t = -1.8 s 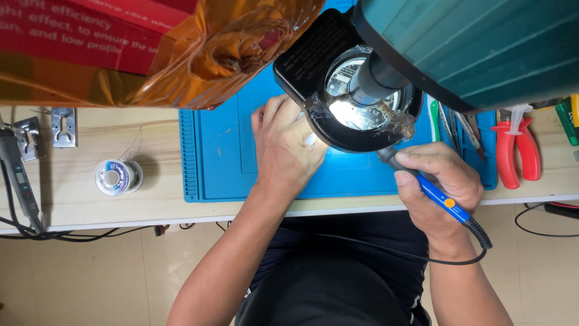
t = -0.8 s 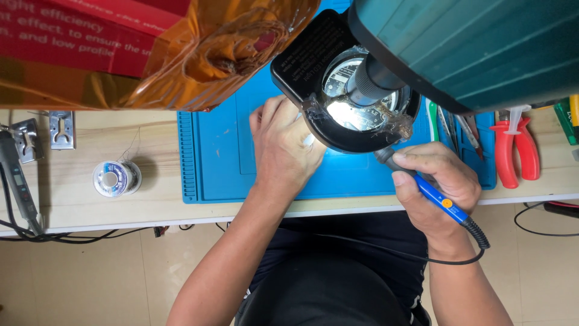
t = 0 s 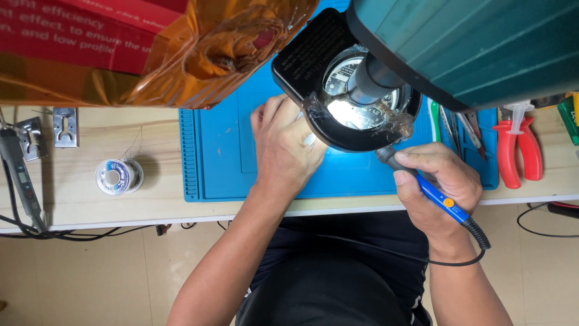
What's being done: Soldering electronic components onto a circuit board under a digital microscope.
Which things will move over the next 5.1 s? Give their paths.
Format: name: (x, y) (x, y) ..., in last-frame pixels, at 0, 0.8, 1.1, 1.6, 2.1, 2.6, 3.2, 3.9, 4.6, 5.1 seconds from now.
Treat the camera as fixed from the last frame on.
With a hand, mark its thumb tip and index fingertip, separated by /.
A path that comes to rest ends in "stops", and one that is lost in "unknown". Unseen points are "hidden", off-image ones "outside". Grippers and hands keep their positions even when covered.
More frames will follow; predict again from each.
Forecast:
blue soldering iron: (431, 189) (432, 189) (432, 189) (431, 188) (431, 188) (430, 188) (431, 189) (435, 190) (449, 188) (462, 183)
white plastic spool: (309, 139) (309, 139) (309, 139) (309, 138) (309, 138) (310, 139) (310, 139) (301, 132) (244, 131) (250, 130)
dark circuit board: (348, 98) (348, 98) (348, 98) (348, 98) (348, 98) (348, 98) (348, 98) (348, 98) (348, 98) (360, 95)
left hand: (320, 122)/(323, 124) (321, 121)/(323, 123) (320, 121)/(322, 123) (320, 121)/(322, 122) (321, 120)/(322, 122) (323, 122)/(323, 122) (321, 122)/(325, 123) (310, 120)/(316, 123) (310, 121)/(307, 111) (343, 124)/(347, 105)
right hand: (397, 170)/(399, 160) (399, 169)/(401, 159) (398, 169)/(400, 159) (397, 169)/(399, 159) (397, 169)/(399, 159) (398, 168)/(400, 160) (398, 169)/(400, 159) (408, 165)/(405, 160) (419, 166)/(412, 154) (441, 165)/(432, 148)

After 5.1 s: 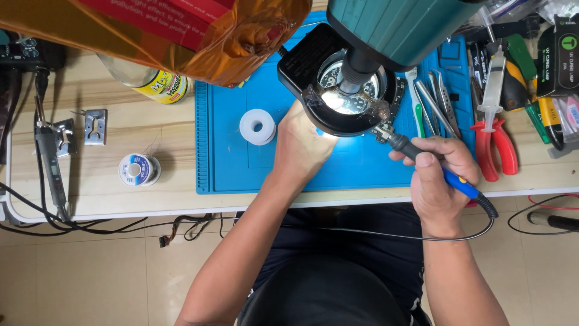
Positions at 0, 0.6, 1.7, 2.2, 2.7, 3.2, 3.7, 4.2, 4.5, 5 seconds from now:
blue soldering iron: (441, 170) (443, 171) (441, 168) (419, 155) (405, 137) (389, 164) (384, 157) (387, 158) (386, 162) (416, 162)
white plastic spool: (258, 127) (258, 127) (258, 127) (254, 131) (217, 114) stops
left hand: (338, 122)/(340, 106) (335, 121)/(329, 129) (329, 129)/(311, 145) (269, 121)/(272, 127) (280, 124)/(283, 126) (346, 147)/(343, 150) (344, 148)/(340, 156) (353, 162)/(349, 156) (349, 157)/(346, 158) (333, 103)/(330, 90)
right hand: (422, 154)/(416, 142) (426, 155)/(417, 142) (423, 156)/(424, 137) (388, 149)/(396, 130) (377, 143)/(394, 111) (367, 154)/(364, 140) (355, 152)/(361, 140) (356, 149)/(364, 139) (354, 151)/(362, 141) (378, 162)/(393, 144)

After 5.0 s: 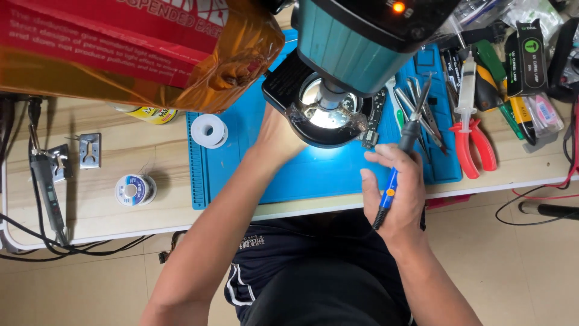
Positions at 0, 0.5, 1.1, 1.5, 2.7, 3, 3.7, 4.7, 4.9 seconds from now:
blue soldering iron: (398, 167) (391, 161) (366, 161) (358, 158) (452, 199) (385, 164) (381, 157) (361, 170) (347, 180)
dark circuit board: (337, 110) (336, 125) (306, 143) (302, 142) (307, 140) (304, 141) (306, 145) (293, 133) (294, 132)
left hand: (318, 115)/(314, 102) (297, 107)/(299, 104) (277, 121)/(282, 119) (275, 127)/(279, 128) (288, 117)/(287, 115) (293, 98)/(290, 86) (301, 106)/(295, 108) (280, 145)/(280, 149) (283, 147)/(284, 149)
right hand: (364, 169)/(376, 151) (359, 164)/(370, 144) (324, 174)/(345, 144) (329, 169)/(341, 143) (409, 198)/(438, 184) (365, 167)/(360, 144) (373, 158)/(358, 148) (354, 164)/(338, 169) (341, 183)/(329, 180)

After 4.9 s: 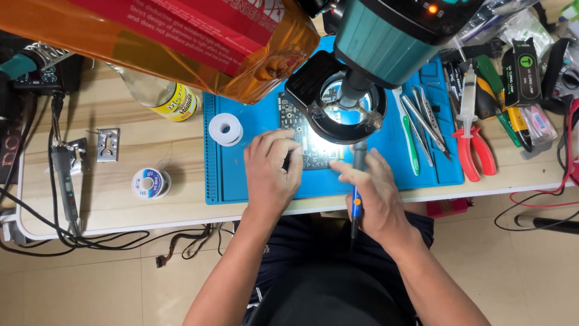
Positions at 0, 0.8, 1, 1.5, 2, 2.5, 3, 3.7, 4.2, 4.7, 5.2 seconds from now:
blue soldering iron: (358, 182) (373, 163) (373, 165) (371, 156) (362, 162) (349, 164) (347, 166) stops
left hand: (297, 149)/(298, 151) (336, 162)/(335, 161) (336, 166)/(336, 167) (309, 149)/(309, 152) (303, 153)/(304, 156) (296, 157)/(298, 158) stops
right hand: (352, 185)/(341, 180) (342, 163)/(355, 154) (343, 164)/(355, 157) (341, 164)/(360, 146) (335, 172)/(349, 152) (328, 170)/(342, 155) (327, 170)/(338, 155) (327, 166)/(336, 140) (326, 167)/(336, 145) (328, 165)/(335, 139) (328, 163)/(335, 139)

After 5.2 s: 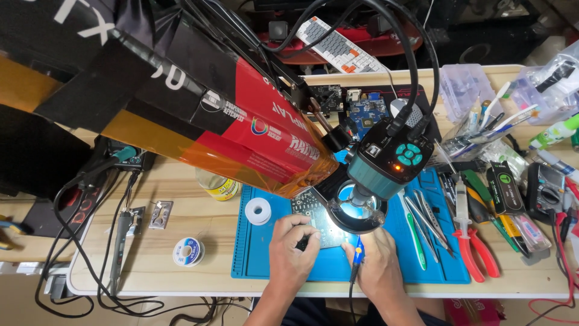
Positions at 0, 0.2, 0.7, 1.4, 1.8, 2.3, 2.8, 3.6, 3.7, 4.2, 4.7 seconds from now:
blue soldering iron: (359, 244) (359, 244) (359, 243) (357, 243) (358, 242) (360, 241) (384, 250) (446, 240) (457, 216) (438, 172) (433, 185)
dark circuit board: (318, 219) (318, 219) (319, 219) (317, 218) (317, 217) (318, 216) (317, 214) (312, 208) stops
left hand: (316, 234)/(318, 236) (316, 234)/(318, 235) (319, 237)/(319, 238) (319, 238)/(320, 241) (320, 238)/(321, 240) (320, 238)/(322, 239) (338, 244)/(335, 248) (334, 252)/(335, 255) (345, 244)/(343, 246) (362, 225)/(362, 230) (359, 223)/(359, 228)
right hand: (344, 243)/(350, 223) (344, 243)/(350, 225) (346, 243)/(352, 224) (346, 241)/(350, 226) (346, 240)/(350, 224) (347, 240)/(352, 222) (352, 248)/(364, 240) (409, 233)/(430, 227) (405, 218)/(445, 197) (376, 189)/(432, 143) (378, 200)/(422, 164)

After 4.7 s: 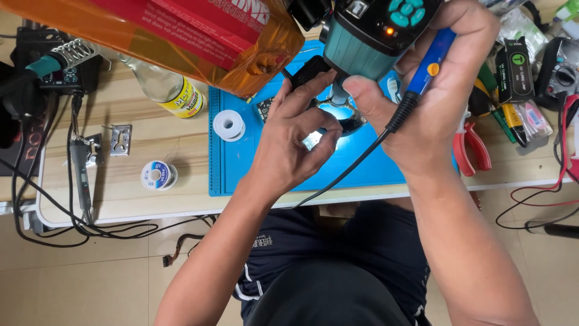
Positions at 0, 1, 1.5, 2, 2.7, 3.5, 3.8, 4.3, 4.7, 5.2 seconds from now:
blue soldering iron: (438, 51) (428, 61) (421, 64) (423, 68) (383, 87) (379, 90) (381, 90) (378, 90) stops
left hand: (337, 130)/(338, 137) (342, 127)/(341, 132) (335, 131)/(334, 133) (335, 126)/(331, 128) (276, 161)/(280, 165) (278, 165)/(279, 168) stops
right hand: (354, 86)/(424, 19) (351, 88)/(416, 47) (346, 92)/(408, 45) (379, 98)/(408, 50) (344, 104)/(370, 70) (328, 107)/(369, 63) (334, 103)/(368, 71) (330, 104)/(366, 63) (335, 104)/(364, 73) (331, 107)/(363, 68)

